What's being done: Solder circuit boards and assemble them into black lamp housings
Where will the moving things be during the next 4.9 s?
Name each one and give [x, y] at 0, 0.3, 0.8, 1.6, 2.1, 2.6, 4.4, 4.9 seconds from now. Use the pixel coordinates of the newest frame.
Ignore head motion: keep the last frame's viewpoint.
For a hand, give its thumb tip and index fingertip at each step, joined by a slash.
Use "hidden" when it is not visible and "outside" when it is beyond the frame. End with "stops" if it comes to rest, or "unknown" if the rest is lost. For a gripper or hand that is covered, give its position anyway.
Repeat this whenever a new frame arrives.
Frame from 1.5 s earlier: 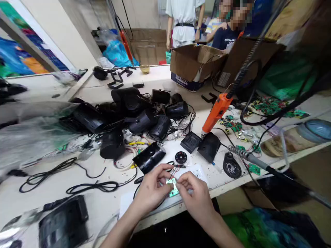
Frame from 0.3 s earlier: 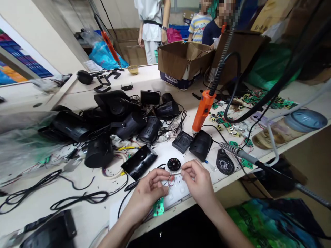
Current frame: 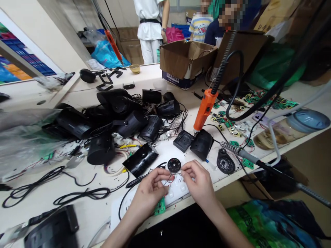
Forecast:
small green circuit board: [160, 206] [160, 195] [156, 173] [151, 175] [144, 176] hidden [123, 178] [131, 176]
round lamp module with black disc: [174, 167] [172, 165] [159, 153] [161, 148] [162, 151] [162, 151] [162, 151] [161, 153]
black power cord with plug: [132, 184] [132, 184] [165, 166] [163, 165] [172, 160] [168, 163] [110, 200] [92, 209]
left hand: [172, 188]/[171, 176] [171, 176]/[169, 164] [163, 159]/[164, 150] [151, 164]/[157, 157] [149, 163]/[153, 158] [145, 162]/[150, 157] [115, 200]/[121, 191] unknown
right hand: [185, 170]/[182, 172] [185, 171]/[182, 174] [172, 164]/[173, 165] [174, 155]/[169, 156] [203, 164]/[200, 162] [184, 173]/[188, 176] [167, 175]/[165, 173] [163, 160]/[158, 146]

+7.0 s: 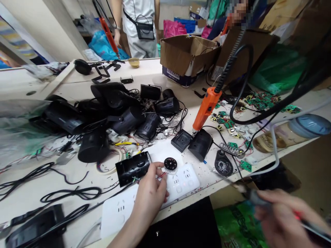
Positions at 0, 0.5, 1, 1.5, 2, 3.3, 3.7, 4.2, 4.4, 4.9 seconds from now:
soldering iron: [277, 209] [211, 197] [208, 194] [211, 194] [208, 194] [208, 190] stops
right hand: [253, 203]/[245, 198] [198, 189]/[192, 187] [194, 187]/[188, 185] [199, 188]/[193, 186] [196, 190]/[189, 186] [196, 186]/[190, 182] [197, 185]/[191, 182] stops

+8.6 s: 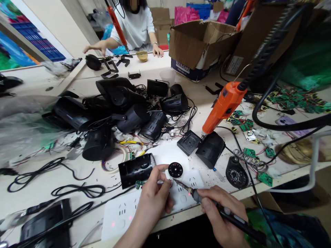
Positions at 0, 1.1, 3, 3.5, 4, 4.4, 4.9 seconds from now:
small green circuit board: [140, 185] [140, 185] [140, 185] [140, 185] [140, 185] [140, 185] [167, 163]
black power cord with plug: [64, 220] [64, 220] [64, 220] [64, 220] [63, 222] [50, 225] [128, 180]
soldering iron: [219, 208] [216, 207] hidden [299, 207] stops
left hand: [172, 178]/[169, 170] [171, 175]/[169, 171] [172, 177]/[168, 169] [169, 179]/[170, 168] [34, 233]/[53, 216] outside/[36, 231] [79, 228]/[92, 206]

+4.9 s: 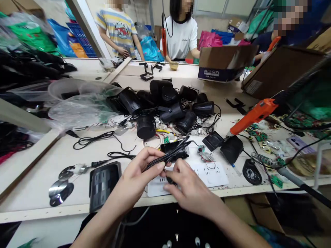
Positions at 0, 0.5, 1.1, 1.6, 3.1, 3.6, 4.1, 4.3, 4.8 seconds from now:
small green circuit board: [201, 148] [201, 147] [202, 148] hidden [199, 147] [187, 156] [174, 166] [174, 166] [180, 166]
round lamp module with black disc: [207, 156] [207, 155] [210, 154] [210, 154] [210, 154] [200, 153] [194, 152] [194, 152] [198, 150]
black power cord with plug: [168, 156] [175, 167] [173, 165] [174, 167] [158, 170] [137, 154] [122, 143] [121, 148] [121, 148]
left hand: [164, 165]/[162, 158] [179, 167]/[176, 158] [154, 195]/[161, 171] [155, 193]/[161, 171] [162, 161]/[162, 146] unknown
right hand: [164, 187]/[159, 178] [177, 177]/[170, 182] [176, 176]/[174, 184] [176, 180]/[173, 184] [148, 189]/[150, 187] [222, 163]/[219, 166] [203, 154]/[197, 153] [203, 154]/[197, 158] [205, 154]/[200, 156]

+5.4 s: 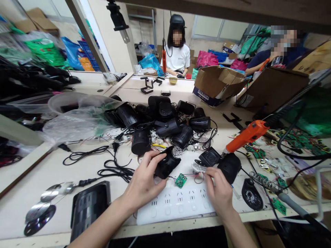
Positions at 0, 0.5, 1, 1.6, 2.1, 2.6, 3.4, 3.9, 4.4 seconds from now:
round lamp module with black disc: [199, 167] [172, 162] [171, 163] [170, 166] [170, 168] [169, 170] [166, 170] [163, 173] [163, 173]
black lamp housing half-shell: [167, 163] [158, 170] [157, 171] [159, 174] [160, 175] stops
left hand: [162, 175]/[167, 155] [158, 181]/[158, 159] [159, 183]/[157, 158] [161, 184]/[159, 159] [162, 184]/[160, 160] [162, 183]/[160, 161] [164, 184]/[161, 157] [167, 189]/[164, 163] [155, 161]/[162, 163]
right hand: [207, 173]/[203, 175] [176, 163]/[181, 166] [173, 165]/[179, 168] [173, 168]/[178, 170] [174, 169]/[179, 172] [173, 170]/[178, 173] [170, 171]/[175, 173] [171, 170]/[171, 171] [172, 169]/[173, 170]

